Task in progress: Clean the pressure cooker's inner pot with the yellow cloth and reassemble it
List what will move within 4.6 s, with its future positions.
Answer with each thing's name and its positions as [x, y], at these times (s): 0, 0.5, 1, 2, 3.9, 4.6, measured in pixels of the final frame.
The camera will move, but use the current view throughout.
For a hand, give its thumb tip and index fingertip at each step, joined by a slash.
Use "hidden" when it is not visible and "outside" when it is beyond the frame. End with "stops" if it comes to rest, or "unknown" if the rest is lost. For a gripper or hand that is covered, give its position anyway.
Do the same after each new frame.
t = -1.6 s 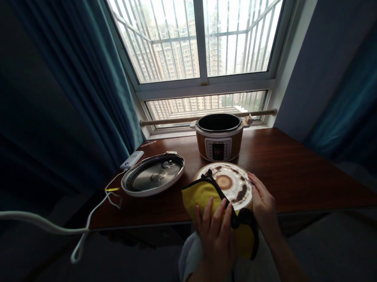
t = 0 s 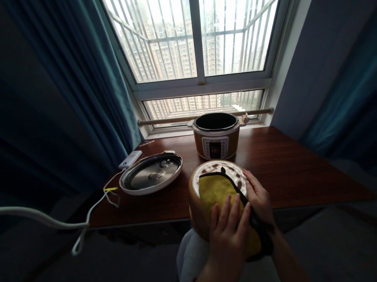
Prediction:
yellow cloth with black trim: [227, 205] [223, 209] [235, 203] [245, 169] [252, 209] [218, 202]
left hand: [245, 227]/[248, 207] [204, 208]/[200, 186] [195, 192]/[186, 181] [193, 194]/[189, 184] stops
right hand: [246, 181]/[241, 172] [238, 228]/[228, 211] [241, 207]/[233, 195] [238, 161]/[234, 163] [258, 205]/[255, 198] [231, 211]/[221, 209]

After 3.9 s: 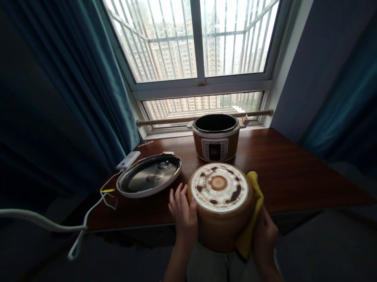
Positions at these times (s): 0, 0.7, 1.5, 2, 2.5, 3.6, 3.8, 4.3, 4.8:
golden inner pot: [220, 205] [218, 197] [219, 199] [222, 196] [226, 191] [245, 171] [247, 171] [294, 179] [309, 180]
yellow cloth with black trim: [252, 213] [218, 207] hidden hidden [240, 218] [271, 189] [275, 188] [344, 184] [337, 165]
left hand: [191, 198]/[188, 187] [190, 198]/[187, 186] [177, 205]/[177, 193] [176, 206]/[181, 204] [188, 203]/[186, 196] [207, 174]/[211, 172] [210, 173]/[213, 172] [243, 173]/[240, 173] [275, 181]/[266, 181]
right hand: [258, 210]/[255, 202] [231, 217]/[221, 214] unknown

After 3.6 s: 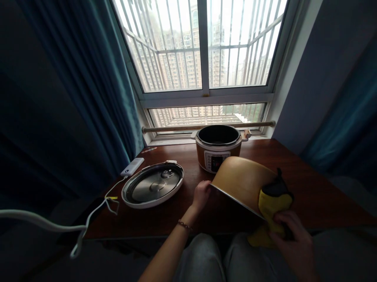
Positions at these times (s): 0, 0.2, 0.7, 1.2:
golden inner pot: [246, 188] [248, 188] [294, 201] [310, 201]
yellow cloth with black trim: [272, 210] [275, 209] [343, 210] [338, 186]
left hand: [209, 187]/[213, 185] [212, 187]/[215, 185] [245, 191]/[242, 191] [276, 200]/[267, 200]
right hand: [275, 228]/[275, 223] [277, 223]/[279, 218] [345, 191]/[346, 182] [319, 170]/[318, 164]

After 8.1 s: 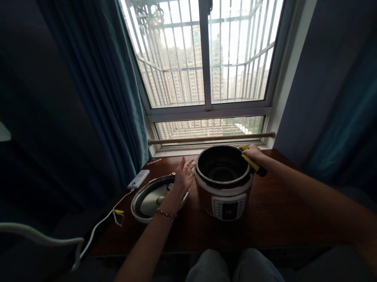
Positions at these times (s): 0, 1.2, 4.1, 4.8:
yellow cloth with black trim: [253, 161] [275, 181] [273, 201] [273, 201]
pressure cooker lid: [157, 198] [157, 198] hidden [228, 160]
left hand: [184, 157]/[196, 158] [200, 173]/[197, 167] unknown
right hand: [243, 153]/[245, 153] [275, 183]/[275, 181] [277, 196]/[264, 195] [258, 155]/[254, 154]

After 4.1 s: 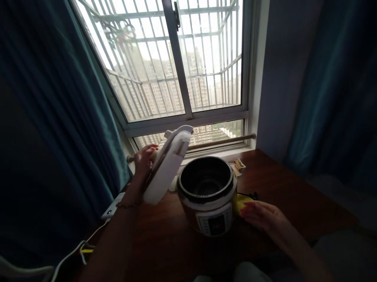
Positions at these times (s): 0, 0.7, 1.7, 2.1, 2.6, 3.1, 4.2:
right hand: [256, 205]/[245, 205] [238, 160]/[235, 159] [242, 160]/[237, 158] stops

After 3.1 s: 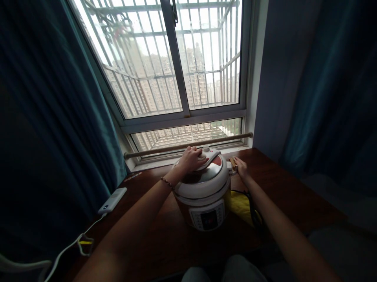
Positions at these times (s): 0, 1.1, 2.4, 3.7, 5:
left hand: [208, 159]/[202, 157] [210, 155]/[201, 151] [209, 161]/[202, 157] [202, 157]/[193, 153] [170, 171]/[172, 174]
right hand: [236, 160]/[232, 157] [236, 160]/[232, 157] [237, 160]/[232, 156] [236, 160]/[231, 157] [245, 202]/[249, 198]

